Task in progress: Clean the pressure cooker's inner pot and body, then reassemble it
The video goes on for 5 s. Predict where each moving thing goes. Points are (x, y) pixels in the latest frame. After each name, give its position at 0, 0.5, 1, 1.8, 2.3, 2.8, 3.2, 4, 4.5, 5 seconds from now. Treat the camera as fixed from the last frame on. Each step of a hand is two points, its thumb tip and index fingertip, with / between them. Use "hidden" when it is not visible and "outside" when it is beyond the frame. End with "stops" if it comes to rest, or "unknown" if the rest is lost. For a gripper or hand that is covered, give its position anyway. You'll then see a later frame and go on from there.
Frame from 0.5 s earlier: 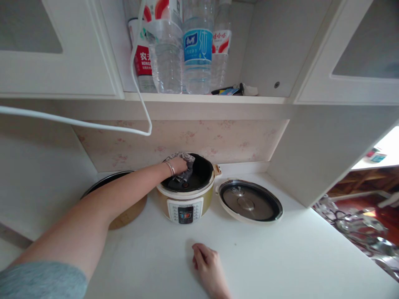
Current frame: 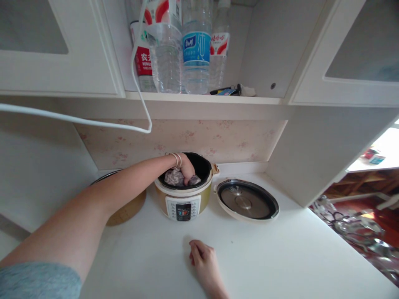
gray patterned cloth: (178, 178) (202, 168) (173, 166) (176, 177) (203, 169) (169, 158) (201, 160) (171, 179) outside outside
left hand: (191, 182)/(195, 180) (204, 172)/(205, 169) (180, 176)/(181, 178) (174, 179)/(181, 179) (204, 169)/(206, 168) (180, 173)/(182, 176) (189, 173)/(193, 177) (177, 160)/(181, 156) (184, 227)/(195, 235) (194, 268)/(200, 263)
right hand: (192, 242)/(187, 251) (193, 242)/(187, 252) (190, 244)/(185, 252) (192, 245)/(187, 253) (192, 243)/(187, 252) (192, 243)/(187, 253) (193, 241)/(188, 252) (194, 246)/(189, 251) (233, 247)/(217, 230) (240, 250)/(242, 237)

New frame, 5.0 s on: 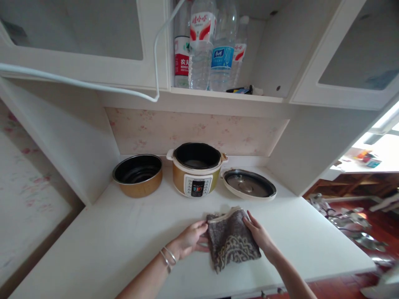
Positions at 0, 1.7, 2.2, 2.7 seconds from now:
gray patterned cloth: (231, 239) (216, 233) stops
gold and black inner pot: (138, 175) (138, 176) (124, 174) (182, 131)
right hand: (244, 217)/(244, 211) (154, 166)/(157, 163) (150, 175)/(151, 169) unknown

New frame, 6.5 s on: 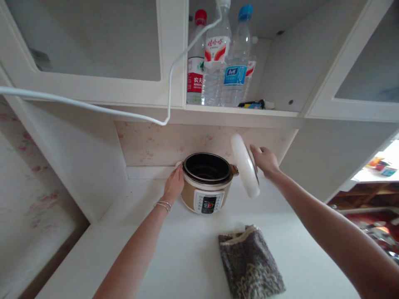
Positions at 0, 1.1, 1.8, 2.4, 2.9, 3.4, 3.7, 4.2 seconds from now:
gray patterned cloth: (251, 262) (251, 262) (251, 262) (251, 262) (251, 262) (251, 262) (251, 262) (260, 263)
pressure cooker lid: (246, 165) (206, 168) (205, 169) (206, 169) (206, 169) (206, 168) stops
left hand: (182, 171)/(183, 165) (180, 169)/(182, 169) (181, 168)/(182, 167) (182, 168)/(182, 167) (182, 168)/(182, 166) (182, 170)/(181, 166) (182, 172)/(182, 166) (185, 186)/(180, 177)
right hand: (252, 146)/(254, 153) (199, 151)/(204, 150) (200, 152)/(204, 151) (199, 153)/(203, 152) (199, 153)/(203, 152) (197, 156)/(199, 146) (224, 171)/(218, 167) (258, 270)/(249, 258)

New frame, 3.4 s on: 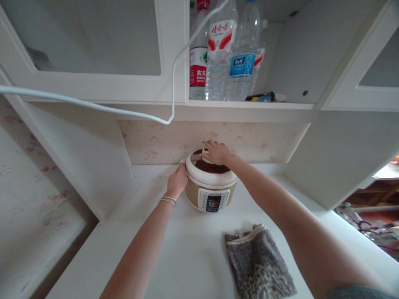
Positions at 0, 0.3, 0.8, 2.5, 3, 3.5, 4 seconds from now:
gray patterned cloth: (258, 264) (258, 264) (269, 262) (320, 253) stops
pressure cooker lid: (211, 165) (211, 164) (211, 164) (211, 164) (227, 164) (247, 165) (270, 166)
pressure cooker body: (211, 190) (211, 190) (211, 190) (211, 190) (231, 190) (249, 190) (266, 189)
left hand: (186, 167)/(185, 164) (186, 170)/(186, 164) (190, 183)/(184, 174) (185, 184)/(185, 182) unknown
right hand: (201, 153)/(203, 143) (230, 169)/(223, 164) (267, 269)/(257, 257) (225, 252)/(220, 255) (237, 249)/(234, 252) (238, 248)/(235, 250) (217, 238)/(214, 236)

